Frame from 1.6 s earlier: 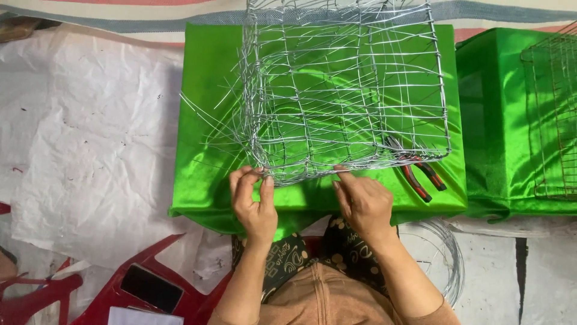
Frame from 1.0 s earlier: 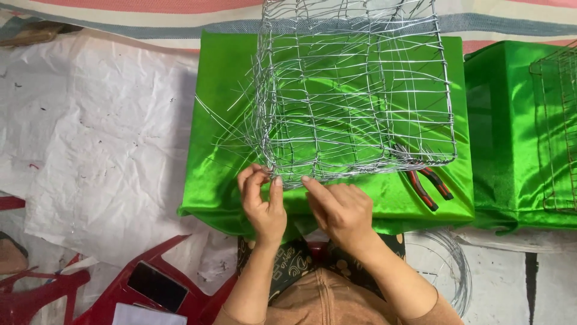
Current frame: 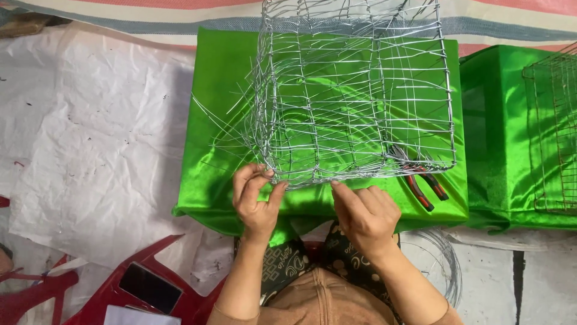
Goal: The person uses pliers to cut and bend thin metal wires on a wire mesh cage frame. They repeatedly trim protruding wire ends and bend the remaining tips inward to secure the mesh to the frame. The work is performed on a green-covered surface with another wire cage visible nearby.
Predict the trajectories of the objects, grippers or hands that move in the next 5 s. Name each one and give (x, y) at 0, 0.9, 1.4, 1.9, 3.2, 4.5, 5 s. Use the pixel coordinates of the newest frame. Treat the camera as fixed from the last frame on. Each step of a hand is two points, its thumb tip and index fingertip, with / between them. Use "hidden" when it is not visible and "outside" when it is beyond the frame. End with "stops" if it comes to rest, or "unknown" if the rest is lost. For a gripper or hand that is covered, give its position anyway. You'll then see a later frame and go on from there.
left hand: (285, 179)/(272, 174) (282, 174)/(279, 173) (289, 182)/(276, 174) (286, 178)/(281, 174) (289, 183)/(275, 188) (293, 185)/(290, 176) (289, 177)/(283, 179)
right hand: (343, 189)/(334, 187) (316, 166)/(311, 163) (331, 203)/(332, 187) (308, 181)/(303, 169) (302, 181)/(302, 185) (320, 182)/(321, 166) (320, 179)/(320, 164)

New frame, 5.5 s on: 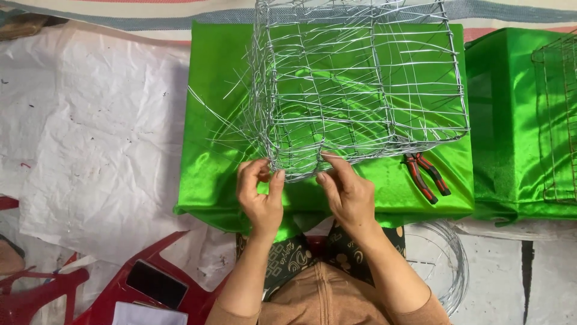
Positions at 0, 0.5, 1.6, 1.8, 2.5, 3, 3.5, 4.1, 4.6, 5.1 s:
silver wire mesh cage: (358, 79) (354, 79) (352, 78) (349, 81) (343, 85) (347, 78) (349, 83) (351, 80) (350, 79) (353, 83)
left hand: (279, 168)/(268, 160) (280, 174)/(272, 167) (280, 173)/(274, 167) (278, 176)/(273, 164) (273, 175)/(272, 168) (274, 172)/(276, 166) (281, 173)/(273, 171) (281, 173)/(276, 167) (279, 176)/(274, 170) (285, 175)/(270, 168)
right hand: (320, 175)/(323, 157) (318, 176)/(318, 160) (321, 182)/(323, 173) (323, 178)/(325, 167) (323, 178)/(320, 176) (295, 175)/(299, 176) (295, 171)/(297, 180) (293, 174)/(299, 178) (292, 174)/(298, 184) (309, 189)/(306, 174)

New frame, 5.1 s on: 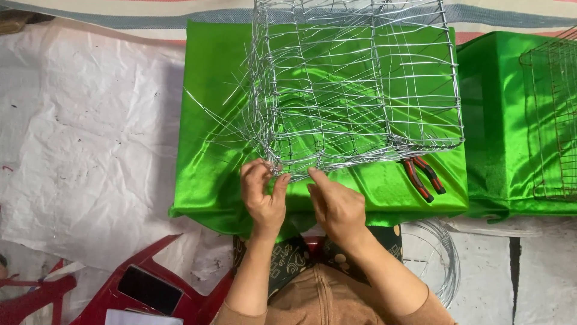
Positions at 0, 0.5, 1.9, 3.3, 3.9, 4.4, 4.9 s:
left hand: (287, 174)/(273, 167) (284, 172)/(277, 161) (270, 166)/(255, 158) (268, 160)/(274, 152) (279, 172)/(272, 174) (279, 169)/(268, 174) (273, 167)/(265, 154)
right hand: (312, 187)/(309, 172) (293, 176)/(293, 161) (354, 175)/(352, 176) (287, 169)/(300, 150) (285, 173)/(303, 157) (285, 171)/(305, 163) (333, 187)/(323, 183)

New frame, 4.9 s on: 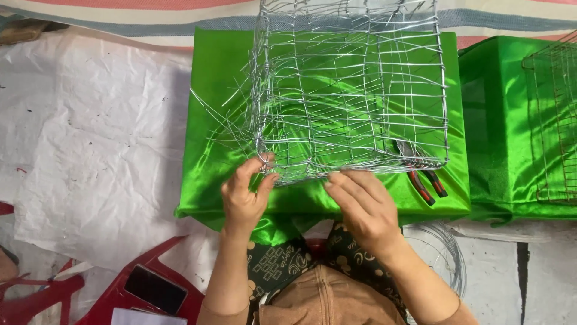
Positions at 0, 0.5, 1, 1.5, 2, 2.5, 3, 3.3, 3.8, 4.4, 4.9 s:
silver wire mesh cage: (349, 90) (352, 89) (353, 81) (350, 81) (348, 83) (351, 81) (349, 80) (357, 81) (356, 82) (355, 82) (349, 86)
left hand: (275, 172)/(267, 160) (300, 183)/(303, 182) (309, 159)/(313, 161) (311, 168)/(303, 172) (311, 169)/(302, 173) (306, 166)/(307, 168) (304, 168)/(305, 168) (285, 174)/(274, 176) (281, 164)/(271, 157) (281, 161)/(263, 153) (275, 162)/(266, 162)
right hand: (332, 192)/(322, 188) (358, 179)/(370, 170) (361, 164)/(362, 170) (383, 183)/(382, 182) (350, 189)/(348, 189) (330, 167)/(322, 156) (332, 166)/(320, 157) (333, 181)/(322, 175) (361, 169)/(354, 161) (353, 166)/(345, 165) (344, 167)/(338, 168)

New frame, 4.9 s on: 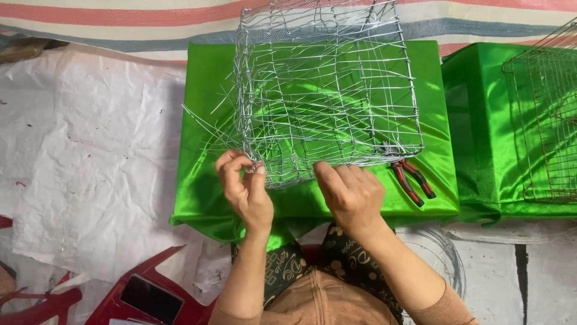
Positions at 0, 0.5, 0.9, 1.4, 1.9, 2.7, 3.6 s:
left hand: (260, 165)/(252, 165) (267, 163)/(257, 166) (260, 164)/(257, 166) (264, 163)/(241, 165) (299, 170)/(296, 162) (310, 168)/(300, 155) (304, 161)/(298, 165)
right hand: (324, 168)/(320, 169) (313, 172)/(302, 163) (343, 180)/(346, 167) (338, 161)/(339, 160) (337, 166)/(341, 169) (322, 168)/(333, 159) (313, 161)/(339, 161)

